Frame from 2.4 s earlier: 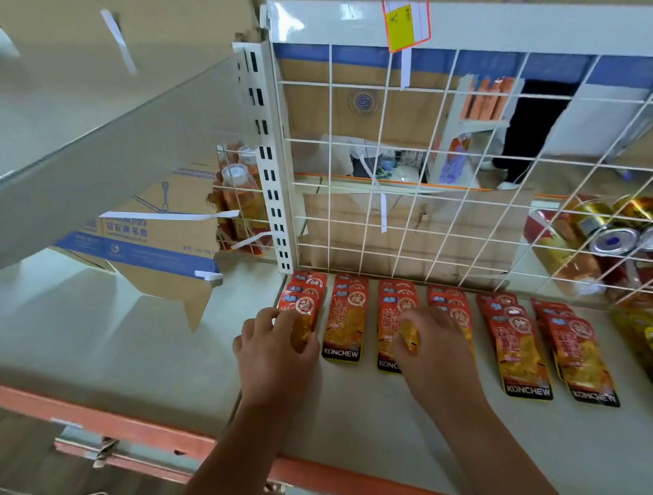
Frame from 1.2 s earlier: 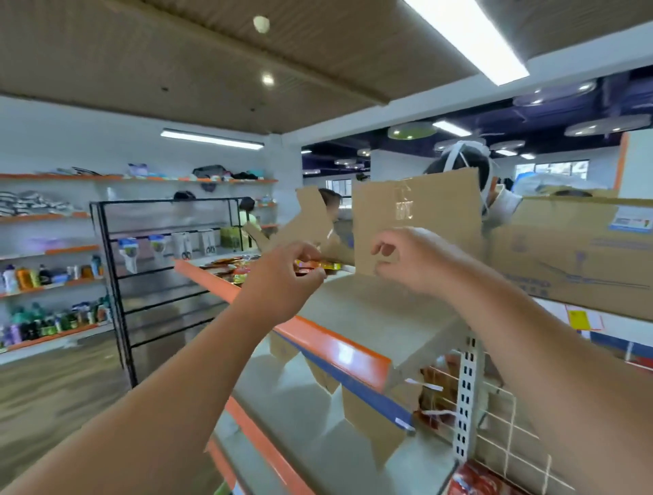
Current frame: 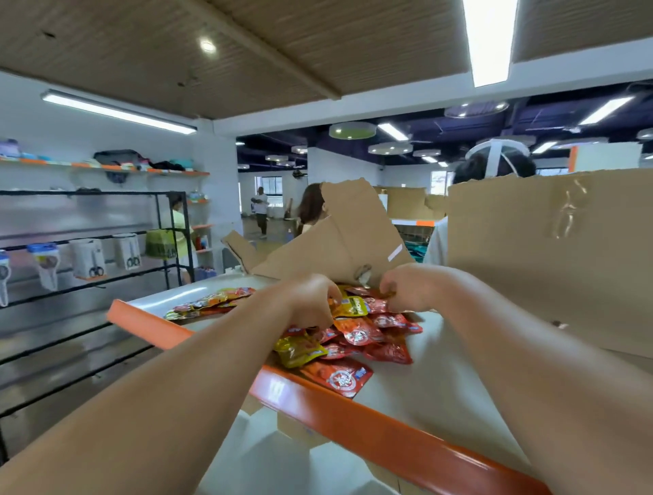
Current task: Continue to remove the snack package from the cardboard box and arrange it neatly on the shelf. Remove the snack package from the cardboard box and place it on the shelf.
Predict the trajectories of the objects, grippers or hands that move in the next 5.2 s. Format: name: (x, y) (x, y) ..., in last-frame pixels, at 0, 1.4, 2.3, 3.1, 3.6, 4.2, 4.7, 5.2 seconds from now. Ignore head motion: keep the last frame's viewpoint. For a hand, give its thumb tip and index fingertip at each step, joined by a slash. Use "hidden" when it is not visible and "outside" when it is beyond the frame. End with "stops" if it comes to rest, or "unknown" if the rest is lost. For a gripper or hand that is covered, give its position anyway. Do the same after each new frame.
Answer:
red KONCHEW snack packet: hidden (340, 308) (380, 270) hidden hidden outside outside outside
red KONCHEW snack packet: hidden (440, 335) (473, 286) hidden hidden outside outside outside
left hand: (324, 318)/(343, 295) (387, 322)/(394, 312) (401, 299)/(422, 277) unknown
right hand: (392, 304)/(384, 295) (442, 354)/(444, 333) (492, 308)/(494, 282) unknown

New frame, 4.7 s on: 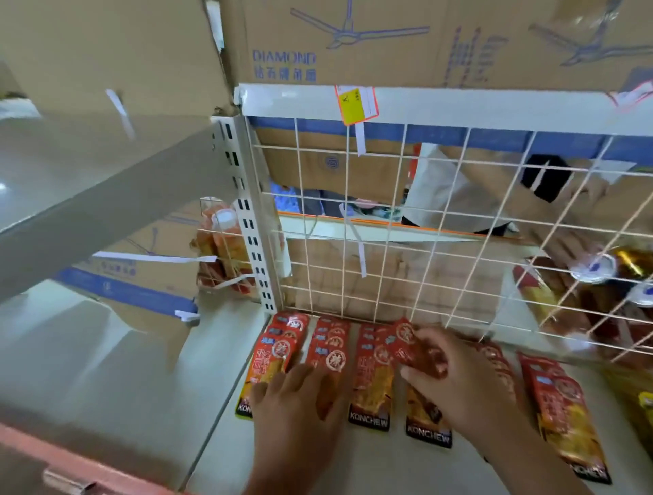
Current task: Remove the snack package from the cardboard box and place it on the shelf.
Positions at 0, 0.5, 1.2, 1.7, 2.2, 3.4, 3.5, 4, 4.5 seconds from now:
red KONCHEW snack packet: (415, 359) (425, 367) (402, 385) (374, 385) (367, 389) (372, 394) stops
left hand: (345, 393)/(330, 384) (340, 382)/(325, 376) (335, 390)/(325, 373) (333, 404)/(332, 381) (333, 405)/(331, 388) (346, 344)/(337, 301) (336, 303)/(319, 247) outside outside
right hand: (400, 369)/(410, 334) (408, 374)/(419, 338) (386, 382)/(407, 365) (357, 379)/(389, 365) (350, 378)/(389, 361) (369, 333)/(379, 308) (361, 302)/(369, 268) outside outside

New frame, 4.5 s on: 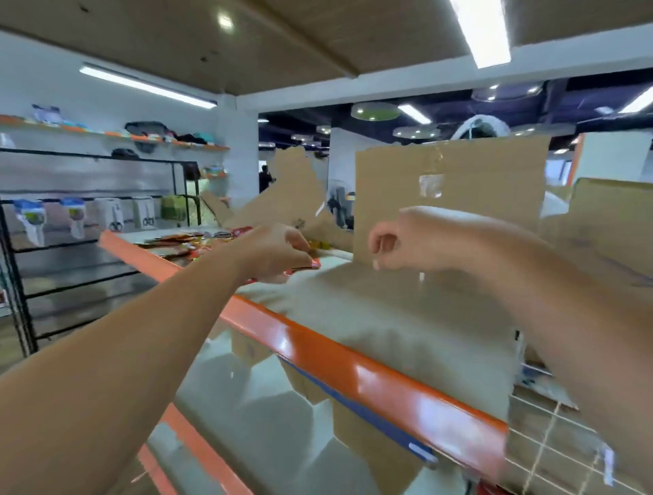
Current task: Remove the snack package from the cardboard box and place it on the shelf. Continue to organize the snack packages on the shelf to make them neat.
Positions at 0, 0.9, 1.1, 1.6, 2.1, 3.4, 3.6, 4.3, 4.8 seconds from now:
red KONCHEW snack packet: hidden hidden hidden (307, 277) (300, 276) outside outside outside outside
red KONCHEW snack packet: hidden (308, 260) (306, 252) (329, 278) (354, 282) outside hidden outside outside
left hand: (316, 262)/(312, 255) (288, 257)/(285, 257) (293, 246)/(285, 247) (307, 253)/(307, 248) (306, 277)/(319, 265) outside outside outside outside
right hand: (370, 261)/(370, 255) (305, 269)/(310, 267) (309, 258)/(311, 260) (336, 260)/(334, 258) (324, 281)/(330, 267) outside unknown

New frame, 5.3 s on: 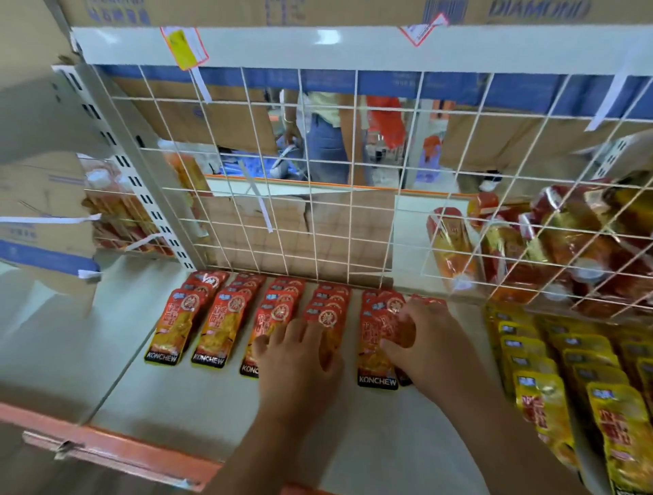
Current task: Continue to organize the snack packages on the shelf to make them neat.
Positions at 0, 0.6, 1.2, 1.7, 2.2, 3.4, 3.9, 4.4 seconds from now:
red KONCHEW snack packet: (395, 333) (390, 336) (384, 341) (378, 350) (371, 354) (368, 358) (368, 366) hidden
left hand: (335, 355)/(320, 340) (339, 358)/(322, 338) (339, 361)/(323, 340) (338, 378)/(336, 358) (333, 377)/(334, 363) (334, 374)/(336, 353) (330, 382)/(325, 345) outside
right hand: (377, 339)/(396, 314) (370, 342)/(390, 320) (366, 346)/(389, 316) (362, 352)/(397, 332) (355, 355)/(388, 332) (356, 348)/(383, 330) (350, 366)/(358, 344) (58, 297)/(63, 234)

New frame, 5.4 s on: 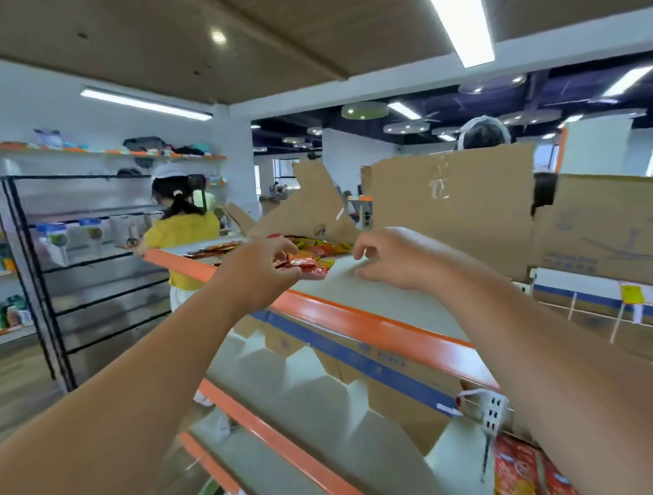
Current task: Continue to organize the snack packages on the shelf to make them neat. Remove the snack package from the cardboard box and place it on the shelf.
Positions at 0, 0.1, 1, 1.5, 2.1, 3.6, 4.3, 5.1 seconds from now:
red KONCHEW snack packet: hidden hidden (299, 260) (336, 248) (343, 277) outside outside outside
red KONCHEW snack packet: hidden hidden (313, 268) (370, 242) (402, 291) outside outside outside
left hand: (303, 269)/(302, 252) (303, 263)/(302, 250) (296, 269)/(305, 259) (333, 216)/(328, 224) (356, 276)/(374, 262) outside outside outside
right hand: (355, 269)/(354, 257) (350, 269)/(349, 260) (317, 272)/(321, 270) (363, 217)/(354, 214) (373, 278)/(393, 270) outside outside outside

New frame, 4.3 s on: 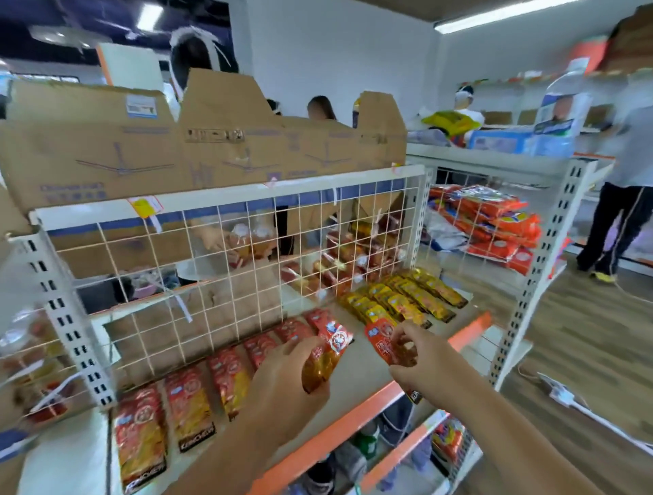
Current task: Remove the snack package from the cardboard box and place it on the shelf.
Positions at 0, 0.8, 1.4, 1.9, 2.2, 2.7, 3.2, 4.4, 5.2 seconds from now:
red KONCHEW snack packet: (268, 354) (268, 354) (268, 354) (268, 354) (268, 354) (268, 354) hidden (270, 365) (270, 368)
red KONCHEW snack packet: (325, 356) (328, 346) (329, 348) (327, 347) (326, 346) (323, 347) (282, 355) (146, 440) (149, 442)
red KONCHEW snack packet: (393, 349) (345, 334) (333, 332) (330, 334) (331, 333) (336, 334) stops
left hand: (325, 376)/(321, 331) (341, 376)/(326, 346) (340, 375)/(324, 347) (340, 372)/(323, 346) (339, 370)/(323, 346) (335, 367)/(320, 345) (297, 371)/(274, 352) (167, 445)/(133, 446) (232, 409)/(215, 396)
right hand: (394, 372)/(392, 351) (336, 338)/(342, 322) (328, 332)/(334, 313) (326, 336)/(332, 317) (323, 336)/(333, 317) (338, 337)/(343, 330) (294, 343)/(298, 336) (248, 391)/(251, 380) (262, 390)/(250, 370)

